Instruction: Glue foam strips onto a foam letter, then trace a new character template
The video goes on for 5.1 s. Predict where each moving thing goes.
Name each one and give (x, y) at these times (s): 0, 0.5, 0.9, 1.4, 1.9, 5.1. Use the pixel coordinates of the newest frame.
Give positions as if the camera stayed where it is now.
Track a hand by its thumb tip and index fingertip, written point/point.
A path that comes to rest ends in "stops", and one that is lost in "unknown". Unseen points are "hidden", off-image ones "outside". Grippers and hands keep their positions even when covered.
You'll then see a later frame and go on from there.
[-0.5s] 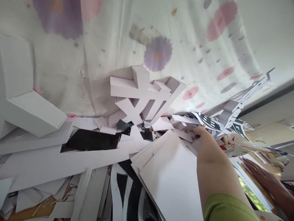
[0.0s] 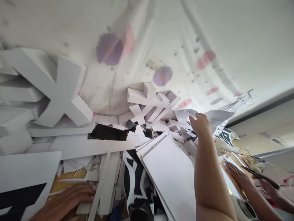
paper template printed with 磊: (23, 190) (23, 190) (23, 190) (23, 190) (23, 190) (113, 157)

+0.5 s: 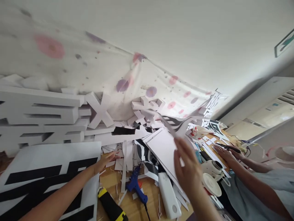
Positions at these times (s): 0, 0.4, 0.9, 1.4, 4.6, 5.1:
paper template printed with 磊: (48, 181) (48, 181) (48, 181) (48, 181) (127, 152) (145, 144)
paper template printed with 迪: (172, 126) (99, 175) outside (45, 209) hidden outside
left hand: (115, 154)/(121, 153) (85, 162)/(97, 161) outside/(27, 173) outside/(26, 183) unknown
right hand: (176, 156)/(175, 139) outside (121, 175)/(125, 162) (101, 159)/(103, 157) (139, 151)/(141, 149) (163, 146)/(165, 147)

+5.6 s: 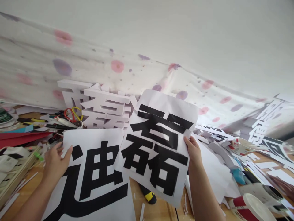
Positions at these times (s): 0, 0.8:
paper template printed with 磊: (155, 146) (126, 159)
paper template printed with 迪: (92, 175) (76, 180)
left hand: (74, 147)/(64, 142) (102, 153)/(106, 153)
right hand: (184, 136)/(185, 136) (155, 137)/(156, 137)

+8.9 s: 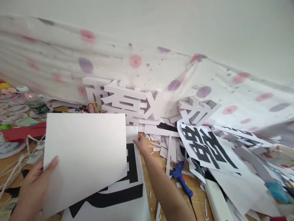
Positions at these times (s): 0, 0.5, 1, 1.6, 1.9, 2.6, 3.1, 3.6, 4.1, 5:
paper template printed with 迪: (122, 184) (149, 168) (149, 173) (123, 174) (122, 173) (122, 168) (120, 168) (118, 165) (120, 164) (121, 161)
right hand: (133, 140)/(135, 138) (170, 136)/(169, 133) (177, 131)/(175, 128) (147, 137)/(148, 136) (146, 140)/(148, 136) (145, 137)/(146, 135) (145, 141)/(148, 137) (143, 171)/(144, 160) (148, 170)/(146, 166) (151, 164)/(153, 164)

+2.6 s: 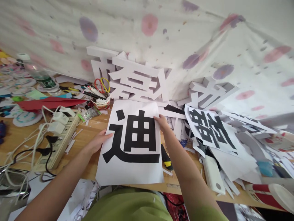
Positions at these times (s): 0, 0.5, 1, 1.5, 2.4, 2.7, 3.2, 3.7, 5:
paper template printed with 迪: (132, 141) (130, 141) (129, 139) (130, 137) (131, 136) (129, 135) (137, 137) (142, 134) hidden
blank white foam sheet: hidden hidden hidden hidden hidden hidden hidden (112, 151) (203, 123)
left hand: (115, 134)/(115, 130) (113, 133)/(113, 131) (110, 133)/(111, 130) (107, 133)/(110, 130) (106, 130)/(114, 129) (108, 131)/(111, 128) (119, 130)/(120, 128) (119, 127)/(120, 124) unknown
right hand: (153, 116)/(154, 115) (154, 120)/(156, 117) (152, 144)/(153, 136) (157, 144)/(155, 141) (161, 139)/(162, 140) (158, 140)/(158, 139) (175, 134)/(168, 134) (167, 139)/(166, 139) (211, 136)/(213, 138)

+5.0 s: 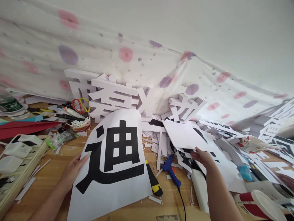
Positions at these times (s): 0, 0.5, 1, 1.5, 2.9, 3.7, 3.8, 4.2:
paper template printed with 迪: hidden (110, 163) (112, 163) (111, 162) (91, 175) (120, 128) stops
blank white foam sheet: (224, 167) (224, 167) (225, 174) (217, 161) (133, 157) (109, 174) (109, 172) (106, 160)
right hand: (193, 148)/(195, 149) (196, 167)/(207, 166) (201, 167)/(202, 171) (210, 158)/(207, 156) (174, 143)/(171, 146) (168, 137)/(167, 135) (162, 131)/(162, 127) (154, 123)/(155, 121)

